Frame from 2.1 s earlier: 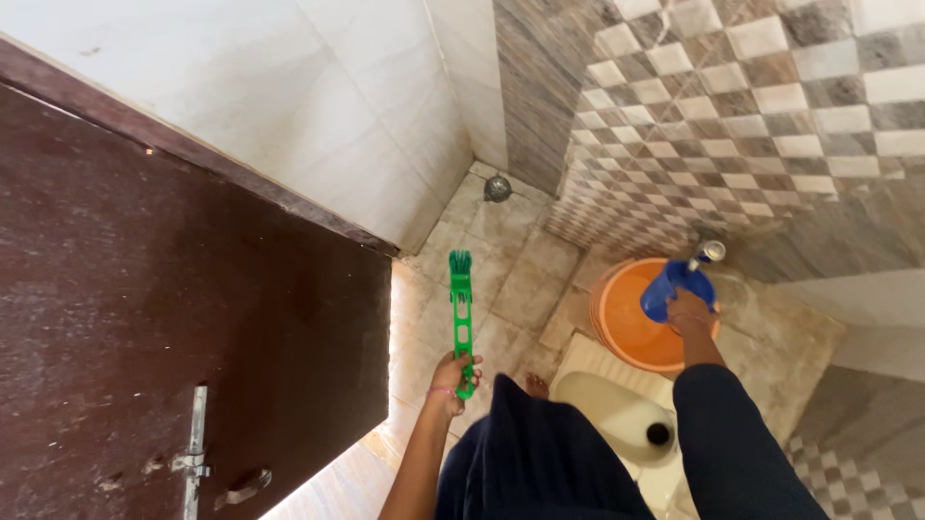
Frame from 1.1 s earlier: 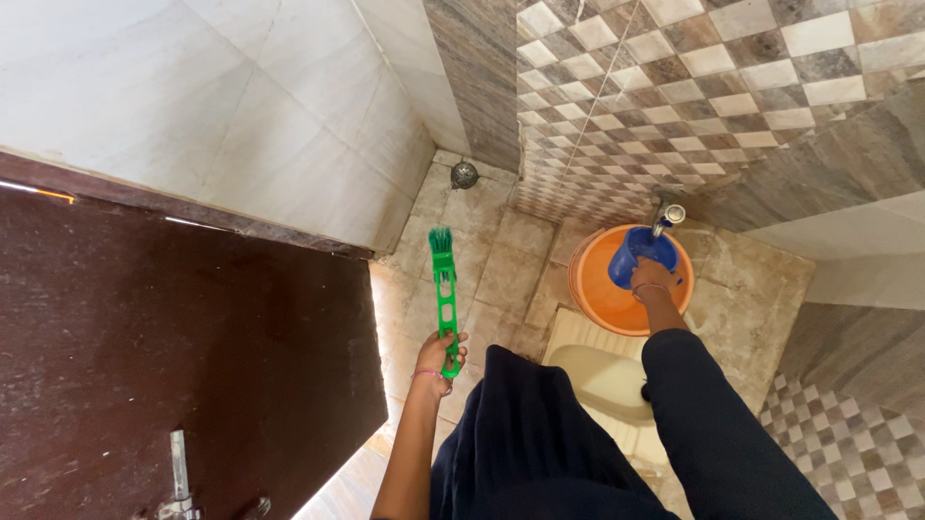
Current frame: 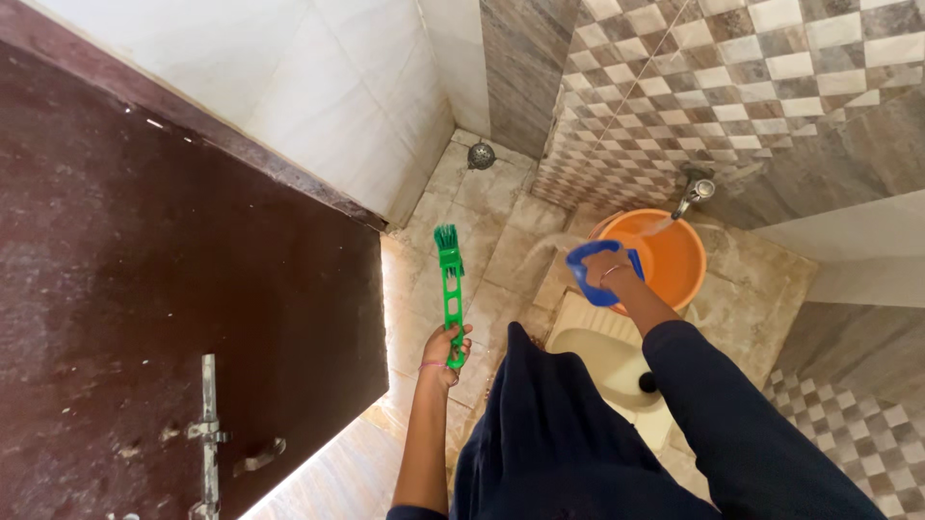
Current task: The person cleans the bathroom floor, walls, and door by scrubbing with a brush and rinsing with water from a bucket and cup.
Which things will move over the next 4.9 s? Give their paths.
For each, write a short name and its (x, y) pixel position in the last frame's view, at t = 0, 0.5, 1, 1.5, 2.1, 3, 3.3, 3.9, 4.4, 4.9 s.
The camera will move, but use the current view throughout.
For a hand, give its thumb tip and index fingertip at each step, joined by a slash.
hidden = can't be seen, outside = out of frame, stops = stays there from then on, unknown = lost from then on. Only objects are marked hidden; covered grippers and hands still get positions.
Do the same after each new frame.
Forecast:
green scrub brush: (452, 293) (431, 325) (432, 315) (429, 301) (440, 295) (490, 270) (487, 266) (477, 263) (468, 265) (437, 273)
blue plastic mug: (598, 273) (610, 306) (576, 233) (583, 278) (577, 228) (661, 226) (654, 219) (657, 218) (658, 236) (563, 64)
left hand: (457, 326)/(460, 325) (433, 359)/(435, 356) (435, 350)/(437, 346) (433, 338)/(435, 334) (443, 331)/(445, 326) (486, 309)/(488, 302) (485, 304)/(486, 297) (476, 301)/(477, 297) (468, 305)/(470, 300) (439, 316)/(443, 309)
right hand: (587, 277)/(583, 270) (603, 296)/(599, 286) (557, 222)/(561, 211) (583, 269)/(584, 259) (563, 204)/(560, 187) (652, 230)/(652, 226) (649, 230)/(647, 224) (653, 228)/(651, 222) (653, 240)/(651, 231) (598, 58)/(573, 58)

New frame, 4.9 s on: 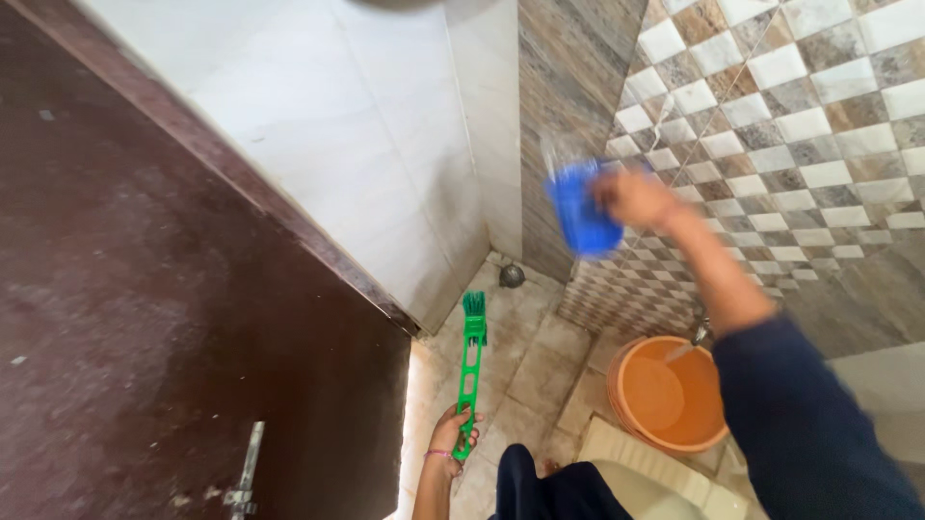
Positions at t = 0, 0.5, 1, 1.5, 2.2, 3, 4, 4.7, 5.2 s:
green scrub brush: (471, 370) (420, 399) (385, 485) (387, 508) (409, 478) (503, 369) (533, 379) (540, 372) (531, 380)
blue plastic mug: (587, 208) (593, 100) (596, 479) (428, 325) (460, 454) (522, 392) (563, 394) (687, 360) (679, 356)
left hand: (469, 411)/(473, 406) (423, 446)/(427, 439) outside outside (409, 486)/(421, 492) (509, 410)/(507, 413) (547, 405)/(541, 411) (548, 400)/(539, 399) (546, 404)/(538, 399)
right hand: (614, 206)/(595, 205) (617, 94)/(614, 68) (590, 452)/(576, 436) (417, 308)/(398, 289) (481, 483)/(467, 474) (725, 355)/(720, 337) (663, 350)/(660, 330) (670, 372)/(669, 369) (669, 372)/(667, 371)

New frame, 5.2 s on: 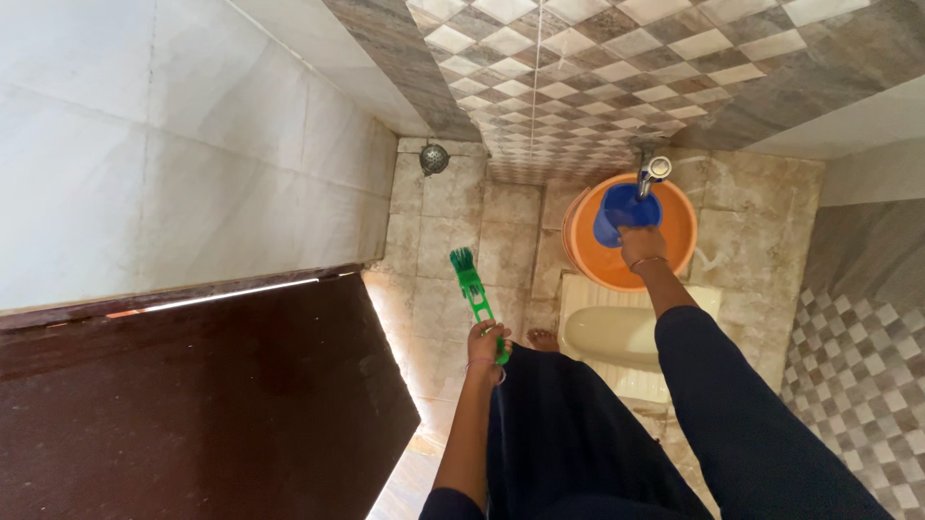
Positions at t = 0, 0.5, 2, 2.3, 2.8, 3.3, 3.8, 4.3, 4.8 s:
green scrub brush: (478, 305) (497, 290) (399, 427) (378, 486) (381, 497) (371, 493) (362, 484) (376, 488) (375, 479)
blue plastic mug: (626, 212) (628, 214) (359, 324) (7, 492) (486, 392) (344, 405) (429, 392) (368, 392) (419, 405)
left hand: (502, 324)/(493, 319) (522, 315)/(510, 305) (434, 457)/(422, 438) (410, 514)/(400, 490) (406, 514)/(398, 495) (398, 515)/(391, 494) (395, 506)/(387, 484) (406, 509)/(399, 490) (407, 501)/(397, 481)
right hand: (618, 236)/(616, 234) (621, 235)/(614, 234) (386, 333)/(380, 327) (24, 480)/(5, 455) (483, 394)/(464, 380) (312, 413)/(294, 400) (431, 399)/(411, 386) (314, 402)/(318, 380) (402, 405)/(383, 390)

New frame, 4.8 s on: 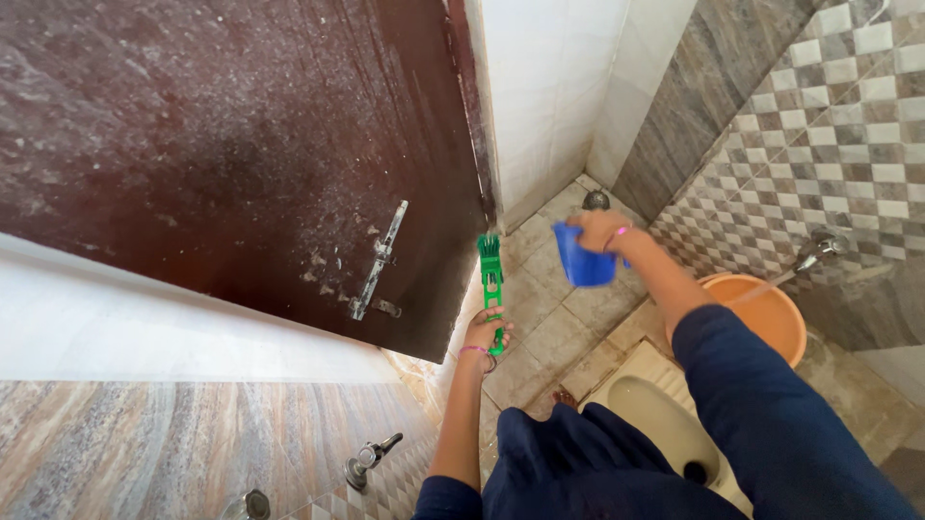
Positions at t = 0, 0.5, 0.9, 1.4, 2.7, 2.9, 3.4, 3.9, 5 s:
green scrub brush: (493, 293) (499, 307) (515, 303) (591, 273) (599, 253) (587, 254) (519, 233) (462, 168) (418, 47)
blue plastic mug: (585, 253) (580, 238) (639, 288) (760, 332) (780, 286) (780, 284) (762, 294) (694, 315) (561, 142)
left hand: (502, 324)/(501, 310) (509, 335)/(508, 322) (522, 335)/(522, 322) (588, 308)/(586, 296) (600, 287)/(590, 276) (593, 293)/(564, 270) (513, 290)/(502, 256) (443, 248)/(438, 212) (387, 144)/(398, 102)
right hand: (582, 240)/(567, 229) (562, 221)/(554, 218) (631, 274)/(630, 262) (751, 327)/(753, 315) (771, 291)/(766, 283) (774, 290)/(769, 282) (761, 289)/(760, 282) (695, 313)/(697, 307) (575, 155)/(562, 149)

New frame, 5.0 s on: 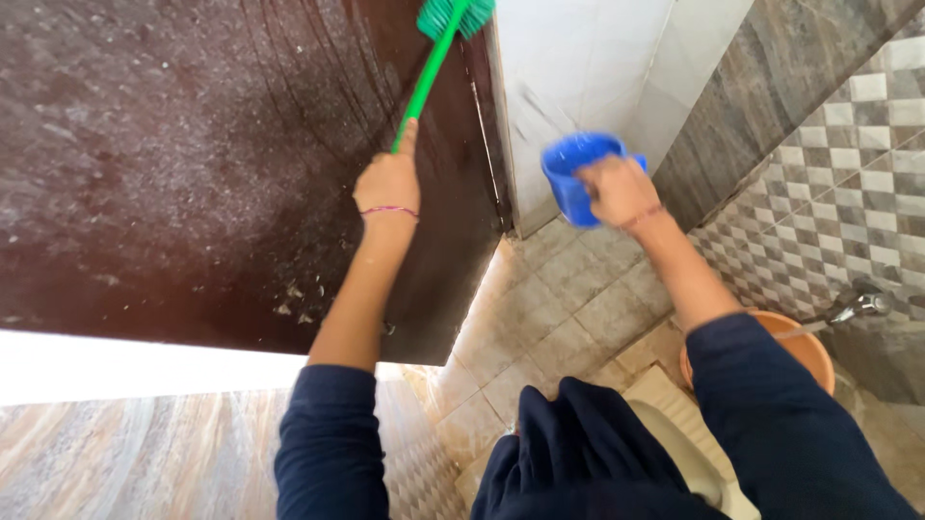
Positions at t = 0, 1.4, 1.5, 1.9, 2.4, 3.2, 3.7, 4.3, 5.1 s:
green scrub brush: (432, 68) (398, 261) (398, 263) (327, 172) (403, 254) (434, 274) (432, 200) (384, 166) (366, 186)
blue plastic mug: (581, 176) (588, 274) (537, 214) (513, 215) (646, 354) (657, 327) (674, 366) (664, 368) (663, 392)
left hand: (394, 168)/(408, 125) (359, 319)/(364, 303) (357, 317)/(362, 306) (285, 275)/(292, 225) (371, 302)/(369, 280) (416, 316)/(410, 312) (408, 277)/(404, 263) (373, 285)/(361, 251) (364, 321)/(352, 289)
right hand: (595, 192)/(581, 183) (579, 266)/(561, 257) (534, 225)/(516, 218) (527, 220)/(514, 208) (642, 338)/(631, 322) (644, 315)/(626, 295) (674, 357)/(666, 341) (674, 360)/(669, 343) (672, 381)/(667, 363)

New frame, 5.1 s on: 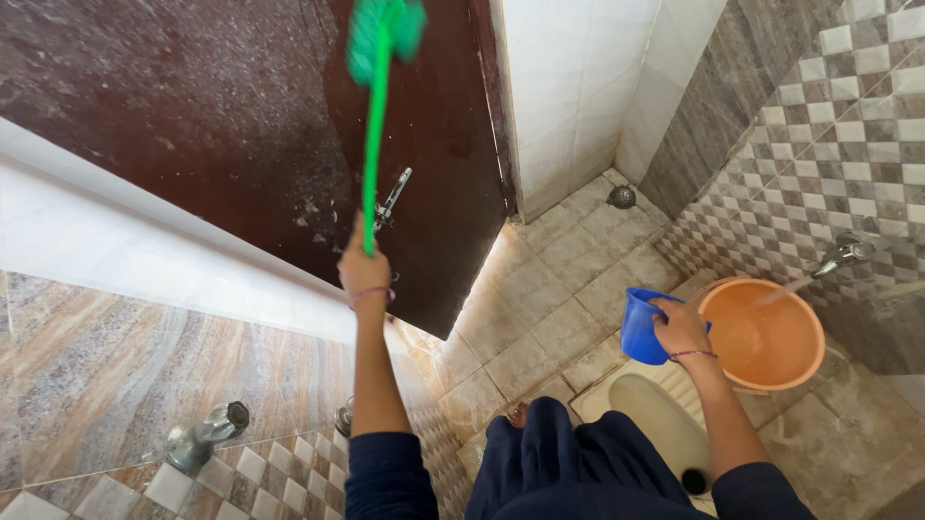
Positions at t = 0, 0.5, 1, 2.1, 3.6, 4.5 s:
green scrub brush: (377, 118) (339, 52) (357, 41) (389, 163) (365, 190) (373, 180)
blue plastic mug: (649, 326) (654, 338) (652, 340) (595, 296) (600, 308) (609, 324)
left hand: (372, 244)/(362, 214) (340, 173)/(327, 140) (343, 150)/(332, 117) (379, 264)/(368, 229) (348, 302)/(336, 269) (359, 289)/(351, 263)
right hand: (657, 315)/(653, 300) (657, 326)/(653, 311) (656, 326)/(652, 312) (595, 289)/(588, 277) (598, 300)/(591, 289) (610, 317)/(605, 305)

